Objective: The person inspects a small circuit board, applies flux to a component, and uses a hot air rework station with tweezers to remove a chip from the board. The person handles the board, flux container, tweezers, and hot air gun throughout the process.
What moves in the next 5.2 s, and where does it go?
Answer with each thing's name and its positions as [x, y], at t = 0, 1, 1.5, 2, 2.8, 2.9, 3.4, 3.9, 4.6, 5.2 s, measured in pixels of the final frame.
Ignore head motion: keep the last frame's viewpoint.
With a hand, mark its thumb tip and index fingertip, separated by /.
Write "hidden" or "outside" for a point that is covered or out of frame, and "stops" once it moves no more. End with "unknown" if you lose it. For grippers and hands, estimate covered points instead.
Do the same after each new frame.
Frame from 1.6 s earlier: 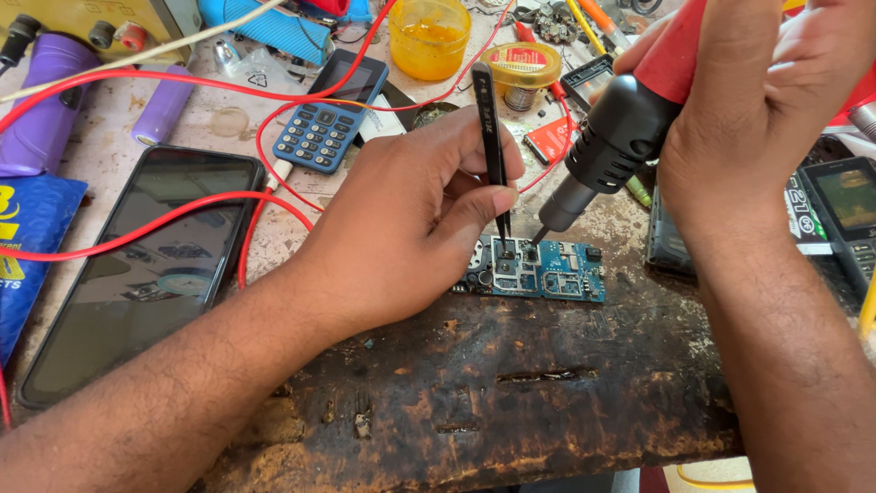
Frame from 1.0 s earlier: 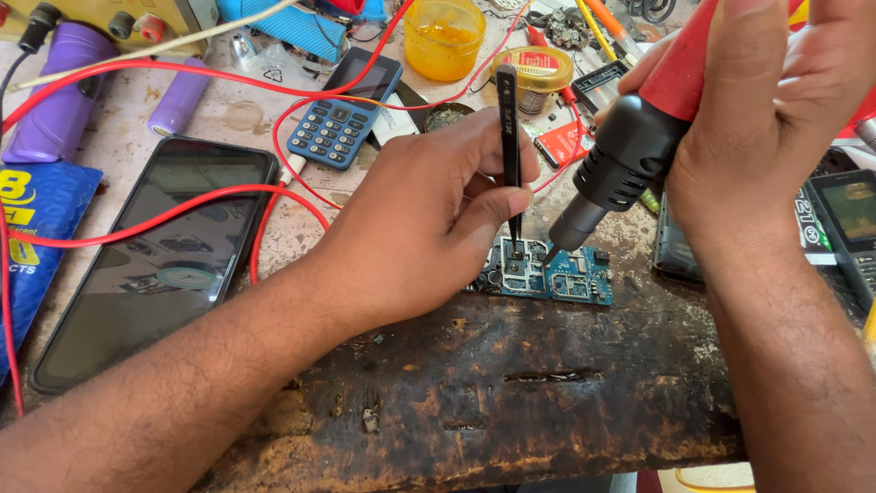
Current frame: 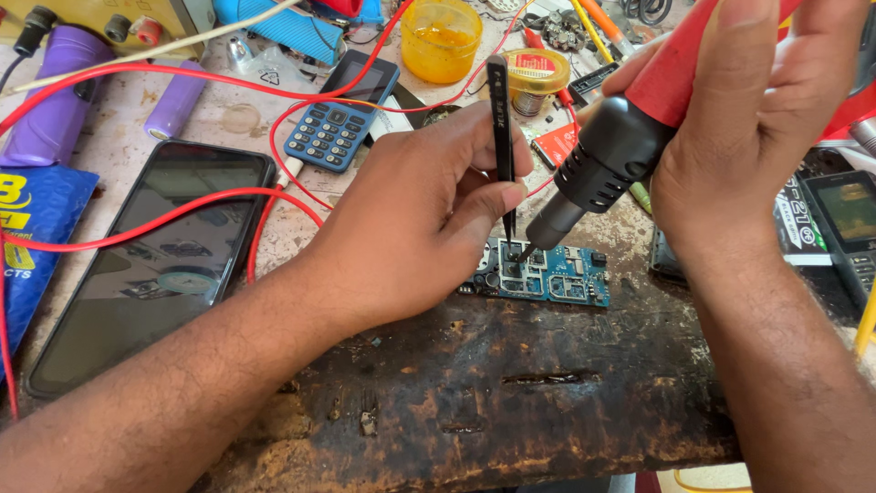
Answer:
right hand: [739, 61]/[734, 3] [745, 47]/outside [743, 52]/outside [738, 56]/outside [729, 54]/outside [732, 53]/outside [735, 64]/[718, 12] [732, 62]/[718, 4] [735, 67]/outside [732, 62]/[708, 24]

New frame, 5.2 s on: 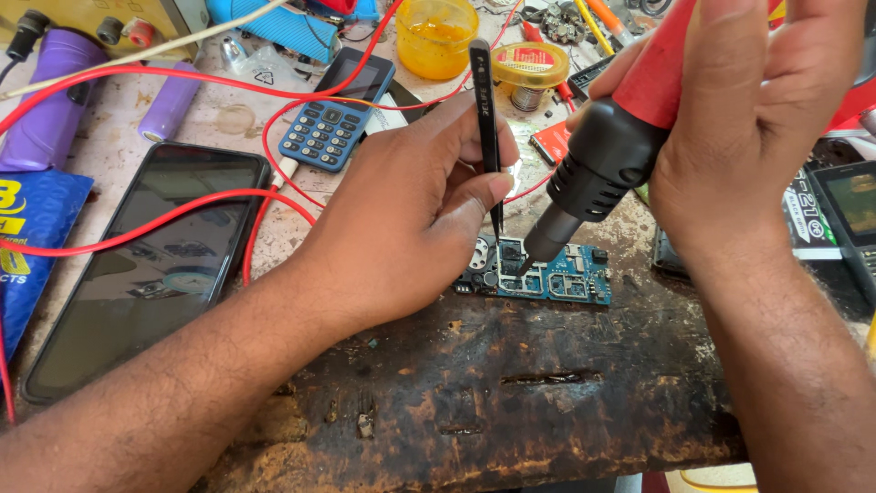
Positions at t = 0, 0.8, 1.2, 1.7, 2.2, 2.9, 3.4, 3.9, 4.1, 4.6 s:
black tweezers: [489, 138] [493, 140] [492, 142] [496, 162] [494, 161] [483, 162] stops
red and black hot air gun: [617, 137] [624, 127] [626, 122] [631, 115] [634, 113] stops
left hand: [483, 188]/[493, 160] [483, 190]/[493, 158] [482, 190]/[496, 163] [504, 196]/[500, 178] [502, 195]/[498, 177] stops
right hand: [729, 53]/[705, 15] [728, 43]/outside [734, 54]/outside [746, 53]/[704, 33] [752, 51]/[697, 39] [755, 50]/[686, 56] [759, 54]/[709, 27] [746, 58]/outside [747, 57]/outside [755, 46]/[721, 9]

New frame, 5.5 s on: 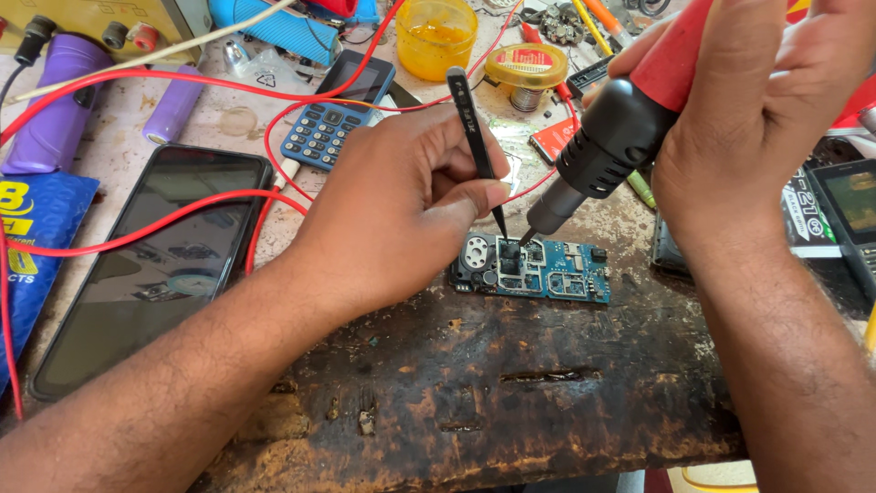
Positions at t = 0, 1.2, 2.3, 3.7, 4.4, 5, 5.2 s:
black tweezers: [480, 153] [470, 127] stops
left hand: [484, 193]/[486, 175] [488, 162]/[478, 142] [487, 157]/[475, 133] [484, 160]/[476, 137] stops
right hand: [739, 58]/outside [725, 65]/outside [728, 64]/[701, 14] [737, 55]/outside [741, 43]/[723, 7] [739, 42]/outside [738, 44]/outside

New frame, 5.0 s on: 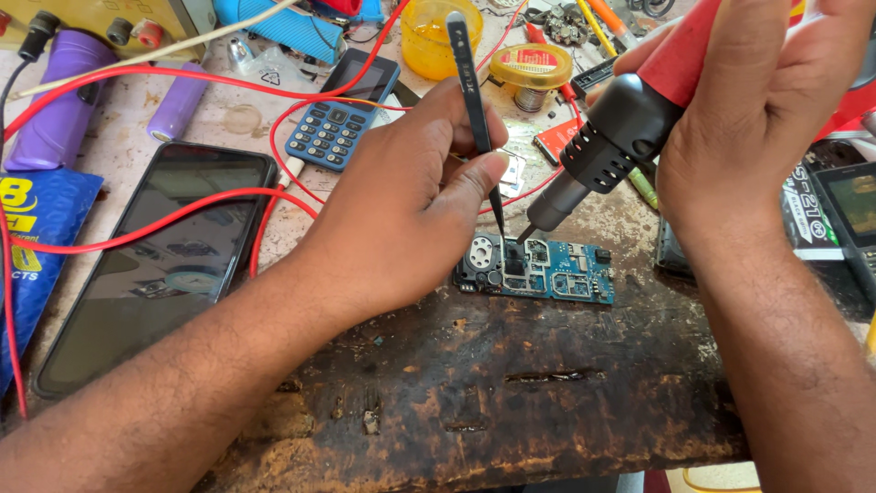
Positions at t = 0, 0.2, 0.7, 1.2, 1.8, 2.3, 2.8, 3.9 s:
left hand: [490, 160]/[486, 136] [492, 162]/[487, 137] [494, 161]/[489, 139] [496, 162]/[491, 139] [495, 163]/[490, 141] [495, 167]/[489, 147] [496, 174]/[491, 151] [501, 180]/[500, 163]
right hand: [744, 44]/outside [743, 47]/outside [738, 48]/outside [739, 56]/outside [739, 56]/[708, 32] [746, 51]/[735, 2] [734, 68]/[727, 4] [730, 72]/[700, 25]

